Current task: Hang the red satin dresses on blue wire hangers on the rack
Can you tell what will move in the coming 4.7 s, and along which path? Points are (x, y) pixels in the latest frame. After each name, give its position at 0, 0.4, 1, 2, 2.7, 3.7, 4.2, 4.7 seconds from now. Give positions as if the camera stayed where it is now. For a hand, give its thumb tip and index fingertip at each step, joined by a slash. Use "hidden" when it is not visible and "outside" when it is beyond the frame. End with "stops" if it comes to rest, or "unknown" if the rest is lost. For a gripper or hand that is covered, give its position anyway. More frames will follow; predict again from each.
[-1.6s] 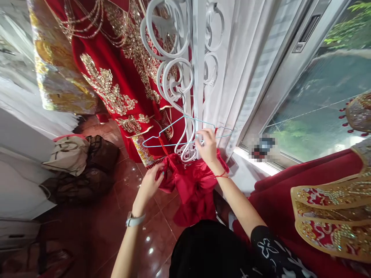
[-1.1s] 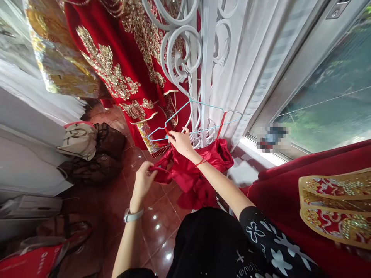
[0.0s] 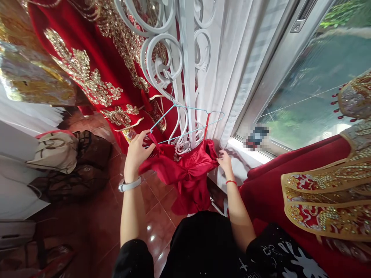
red satin dress: (185, 174) (188, 173) (193, 169) (190, 166) (188, 172) (196, 164) (195, 173) (187, 170)
left hand: (154, 145)/(153, 134) (153, 138)/(152, 136) (154, 138)/(153, 136) (150, 160)/(148, 157) (160, 136)/(157, 133) (208, 130)/(210, 134) (205, 150)/(206, 137) (150, 134)/(144, 123)
right hand: (218, 158)/(217, 153) (229, 144)/(224, 144) (218, 120)/(218, 120) (154, 144)/(154, 142) (164, 142)/(157, 139) (213, 123)/(208, 125) (214, 127)/(214, 116) (213, 126)/(205, 119)

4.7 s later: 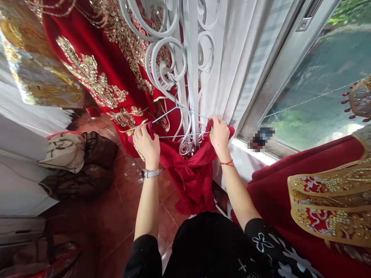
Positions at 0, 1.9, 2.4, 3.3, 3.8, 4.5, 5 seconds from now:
red satin dress: (190, 171) (190, 182) (207, 179) (195, 185) (191, 185) (198, 185) (188, 182)
blue wire hanger: (182, 124) (174, 130) (181, 127) (174, 127) stops
left hand: (154, 136)/(148, 124) (163, 156)/(164, 143) (187, 152)/(195, 139) (158, 172)/(158, 174) (163, 185)/(163, 182) (180, 198)/(179, 202) (148, 168)/(148, 166)
right hand: (216, 128)/(208, 120) (224, 145)/(221, 148) (221, 149)/(220, 143) (210, 138)/(210, 139) (208, 138)/(212, 141) (206, 138)/(210, 142) (212, 130)/(214, 130)

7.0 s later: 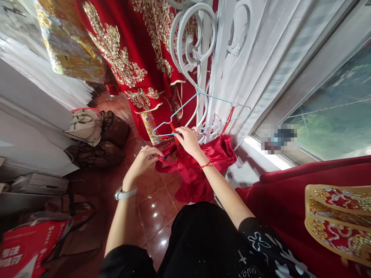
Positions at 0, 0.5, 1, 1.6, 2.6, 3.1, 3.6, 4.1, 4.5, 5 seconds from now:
red satin dress: (197, 168) (193, 166) (192, 165) (193, 164) (199, 164) (203, 163) (202, 161) (197, 160) stops
left hand: (160, 157)/(162, 158) (155, 149)/(153, 148) (167, 125)/(168, 112) (166, 137)/(163, 125) (171, 124)/(172, 124) (172, 120)/(169, 123) (172, 122)/(170, 124) (165, 137)/(153, 122) (163, 139)/(161, 135) unknown
right hand: (175, 133)/(173, 134) (175, 133)/(173, 134) (177, 134)/(173, 134) (174, 137)/(172, 133) (241, 149)/(240, 149) (255, 124)/(254, 121) (236, 113)/(235, 100) (176, 129)/(173, 119) (174, 127)/(171, 127) (176, 128)/(172, 128)

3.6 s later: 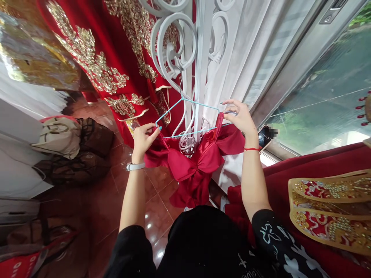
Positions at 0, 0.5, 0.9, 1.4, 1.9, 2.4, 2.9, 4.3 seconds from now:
red satin dress: (194, 166) (189, 165) (189, 165) (187, 165) (192, 163) (198, 163) (198, 161) (188, 160)
blue wire hanger: (189, 117) (187, 114) (187, 114) (188, 114) (193, 111) (190, 112) (192, 108) (185, 119)
left hand: (160, 129)/(158, 131) (154, 144)/(139, 129) (152, 147)/(149, 143) unknown
right hand: (223, 116)/(221, 105) (164, 136)/(161, 125) (162, 133)/(159, 133) (164, 135)/(161, 135) (224, 132)/(214, 130) (233, 137)/(234, 139) (220, 120)/(218, 114) (227, 115)/(222, 111)

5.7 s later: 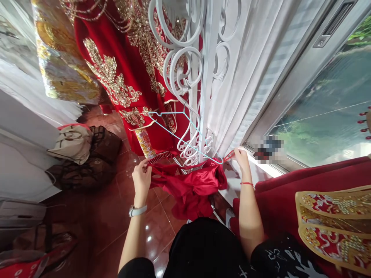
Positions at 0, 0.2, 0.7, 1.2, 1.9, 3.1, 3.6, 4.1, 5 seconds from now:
red satin dress: (191, 187) (194, 189) (207, 197) (207, 190) (194, 187) (185, 179) (191, 178) (193, 175) (190, 182)
blue wire hanger: (184, 134) (184, 134) (192, 137) (197, 130) (183, 126) (191, 130) (191, 130) (191, 126) (194, 131)
left hand: (149, 168)/(151, 162) (156, 175)/(157, 173) (190, 178)/(196, 165) (205, 170)/(214, 158) (162, 176)/(157, 163) (142, 143)/(148, 143) (151, 124)/(160, 119) (160, 156)/(162, 148) (141, 155)/(141, 150)
right hand: (233, 149)/(233, 155) (232, 158)/(229, 159) (221, 180)/(220, 169) (217, 152)/(213, 150) (213, 138)/(214, 140) (226, 131)/(228, 133) (223, 133)/(225, 134) (219, 128)/(218, 127) (169, 148)/(166, 151)

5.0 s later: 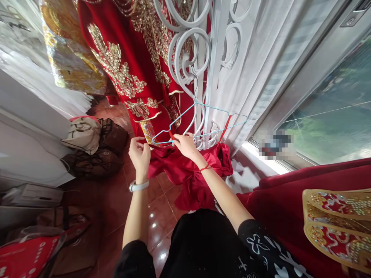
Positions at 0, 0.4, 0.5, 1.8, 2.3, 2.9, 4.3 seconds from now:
red satin dress: (192, 174) (195, 173) (195, 173) (198, 173) (204, 175) (202, 171) (195, 167)
left hand: (145, 145)/(145, 141) (176, 136)/(170, 122) (172, 141)/(164, 128) (171, 133)/(169, 126) (172, 133)/(169, 127) (171, 134)/(168, 129) (174, 130)/(170, 132)
right hand: (173, 140)/(170, 143) (172, 145)/(171, 145) (172, 146)/(170, 142) (243, 154)/(241, 157) (258, 136)/(259, 133) (235, 128)/(233, 121) (177, 140)/(172, 139)

